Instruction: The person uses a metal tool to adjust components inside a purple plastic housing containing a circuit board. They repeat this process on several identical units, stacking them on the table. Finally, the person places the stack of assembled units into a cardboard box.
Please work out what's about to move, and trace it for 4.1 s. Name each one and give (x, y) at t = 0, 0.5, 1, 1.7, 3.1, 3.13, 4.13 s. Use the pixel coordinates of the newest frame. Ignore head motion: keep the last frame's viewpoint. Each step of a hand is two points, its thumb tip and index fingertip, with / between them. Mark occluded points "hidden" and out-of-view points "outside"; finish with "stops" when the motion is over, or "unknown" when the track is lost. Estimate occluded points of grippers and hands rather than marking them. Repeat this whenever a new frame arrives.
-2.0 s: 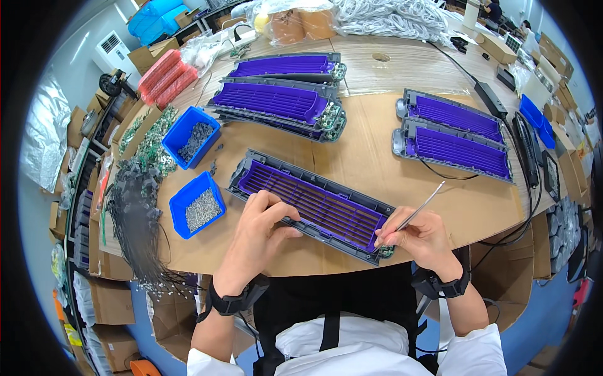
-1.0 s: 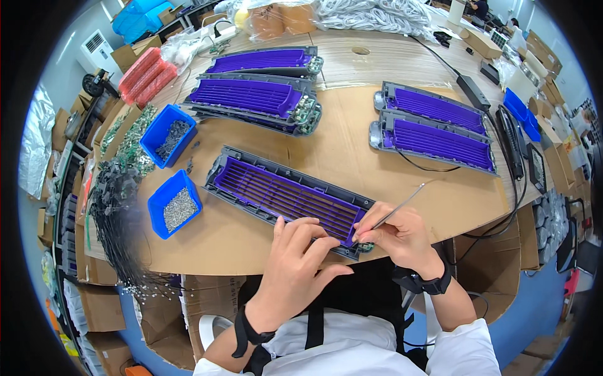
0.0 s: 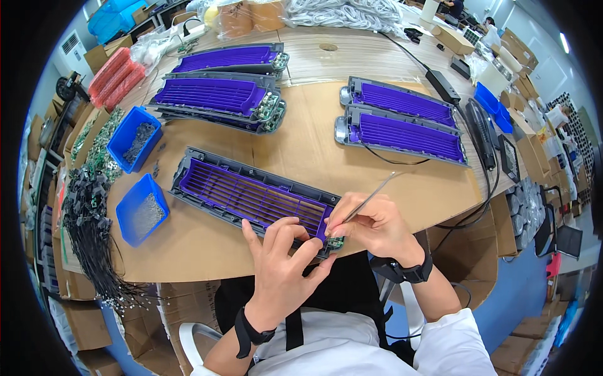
metal tweezers: (366, 201) (356, 202) (348, 199) (327, 214) (327, 186) (321, 186) (265, 44)
purple and gray plastic housing: (256, 200) (257, 198) (257, 198) (255, 198) (253, 194) (253, 194) (199, 78)
left hand: (327, 259)/(320, 248) (332, 261)/(318, 250) (331, 262)/(318, 249) (325, 262)/(316, 250) (339, 266)/(326, 248) (340, 269)/(328, 249) (274, 248)/(273, 240)
right hand: (332, 230)/(331, 226) (328, 234)/(331, 231) (327, 232)/(327, 229) (322, 239)/(322, 234) (330, 201)/(340, 188) (329, 204)/(337, 189) (277, 60)/(285, 48)

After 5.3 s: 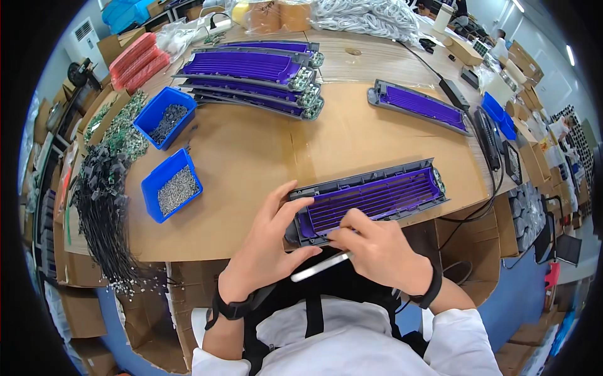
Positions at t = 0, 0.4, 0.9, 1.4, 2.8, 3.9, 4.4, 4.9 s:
metal tweezers: (324, 265) (318, 262) (309, 229) (316, 223) (337, 253) (321, 247) (329, 255) (339, 238)
purple and gray plastic housing: (369, 200) (364, 194) (352, 185) (351, 184) (358, 192) (323, 191) (317, 190) (307, 188)
left hand: (315, 251)/(311, 202) (316, 246)/(309, 225) (317, 240)/(306, 223) (315, 243)/(310, 224) (310, 244)/(315, 230) (291, 229)/(296, 219) (285, 226)/(294, 215) (282, 228)/(299, 214)
right hand: (346, 244)/(343, 241) (342, 243)/(331, 237) (330, 234)/(334, 232) (330, 229)/(327, 222) (354, 230)/(346, 225) (348, 231)/(330, 219) (360, 231)/(357, 222) (355, 217)/(338, 210)

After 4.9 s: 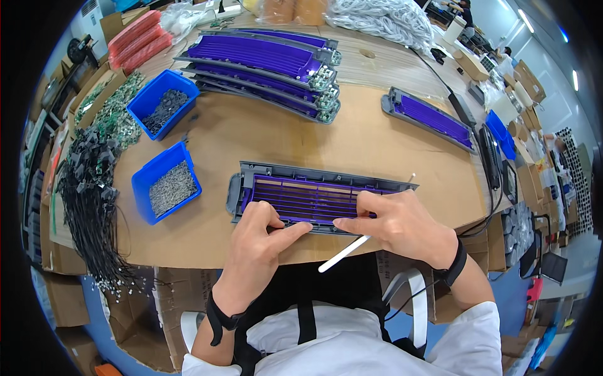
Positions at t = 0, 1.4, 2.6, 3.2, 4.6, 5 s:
metal tweezers: (346, 252) (376, 254) hidden (379, 218) hidden hidden
purple and gray plastic housing: (320, 201) (313, 191) (298, 186) (295, 185) (303, 190) (307, 191)
left hand: (285, 238)/(306, 225) (316, 231)/(336, 219) (364, 251)/(358, 243) (363, 250)/(359, 239) (358, 252)/(358, 233) (355, 256)/(352, 238)
right hand: (363, 231)/(346, 223) (398, 230)/(379, 223) (379, 242)/(382, 241) (372, 226)/(372, 217) (396, 250)/(376, 218) (393, 253)/(377, 218)

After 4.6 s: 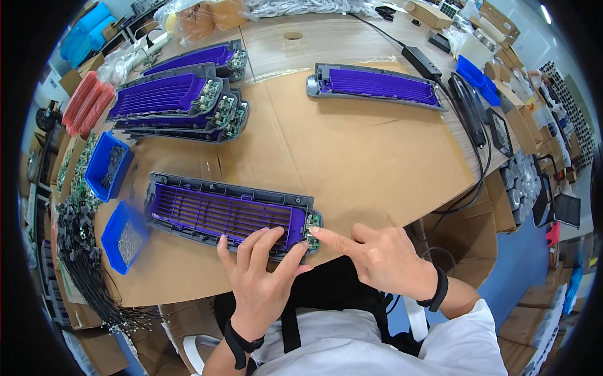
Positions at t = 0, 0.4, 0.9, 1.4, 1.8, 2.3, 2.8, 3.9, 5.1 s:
metal tweezers: hidden hidden hidden hidden (360, 184) (340, 232) (334, 231) (302, 237) (308, 93)
purple and gray plastic housing: (229, 215) (233, 216) (234, 216) (238, 219) (234, 221) (235, 218) (235, 217) (232, 221) (106, 138)
left hand: (307, 265)/(301, 247) (306, 270)/(298, 251) (300, 268)/(294, 247) (297, 257)/(296, 240) (297, 258)/(279, 247) (299, 260)/(290, 248) (304, 262)/(290, 248) (305, 263)/(289, 248) (249, 289)/(241, 284)
right hand: (356, 253)/(314, 228) (353, 258)/(315, 227) (341, 258)/(312, 226) (345, 242)/(311, 222) (344, 213)/(340, 208) (312, 252)/(311, 246) (309, 248)/(313, 243) (326, 240)/(324, 231) (302, 102)/(300, 84)

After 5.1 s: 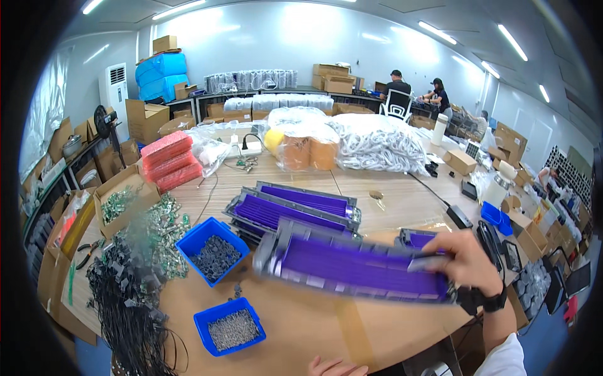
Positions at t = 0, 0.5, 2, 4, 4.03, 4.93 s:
metal tweezers: (431, 260) (343, 182) (387, 353) (368, 375) (369, 375) (381, 364)
purple and gray plastic housing: (356, 266) (309, 191) (312, 197) stops
purple and gray plastic housing: (424, 241) (424, 241) (401, 326) stops
left hand: (363, 373)/(364, 368) (357, 363)/(355, 354) (362, 364)/(359, 332) (364, 368)/(355, 360) (363, 368)/(355, 360) (366, 367)/(361, 360)
right hand: (428, 265)/(426, 255) (345, 192)/(353, 189) (400, 359)/(402, 348) (388, 356)/(376, 355) (387, 357)/(377, 356) (400, 349)/(382, 352)

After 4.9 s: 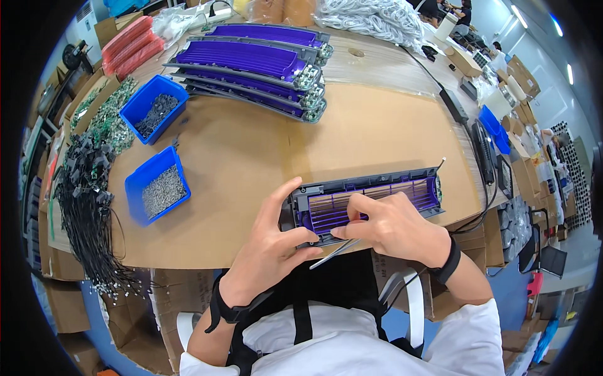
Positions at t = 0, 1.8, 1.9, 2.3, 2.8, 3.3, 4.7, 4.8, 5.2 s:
metal tweezers: (335, 252) (358, 244) (358, 243) (358, 231) (355, 238) (348, 256) (367, 244) (367, 249) (389, 227)
purple and gray plastic housing: (366, 203) (344, 199) (344, 199) (343, 198) (344, 195) (319, 199) (303, 187) stops
left hand: (316, 253)/(310, 240) (306, 237)/(326, 223) (307, 237)/(326, 223) (306, 234)/(328, 222) (309, 232)/(337, 221) (271, 223)/(292, 218) (293, 221)/(298, 217) (292, 221)/(297, 217) (297, 222)/(301, 212)
right hand: (362, 236)/(338, 234) (384, 229)/(361, 226) (383, 228)/(360, 226) (378, 219)/(358, 219) (379, 222)/(362, 215) (373, 242)/(350, 236) (393, 234)/(368, 232) (391, 236)/(366, 234) (389, 222)/(380, 219)

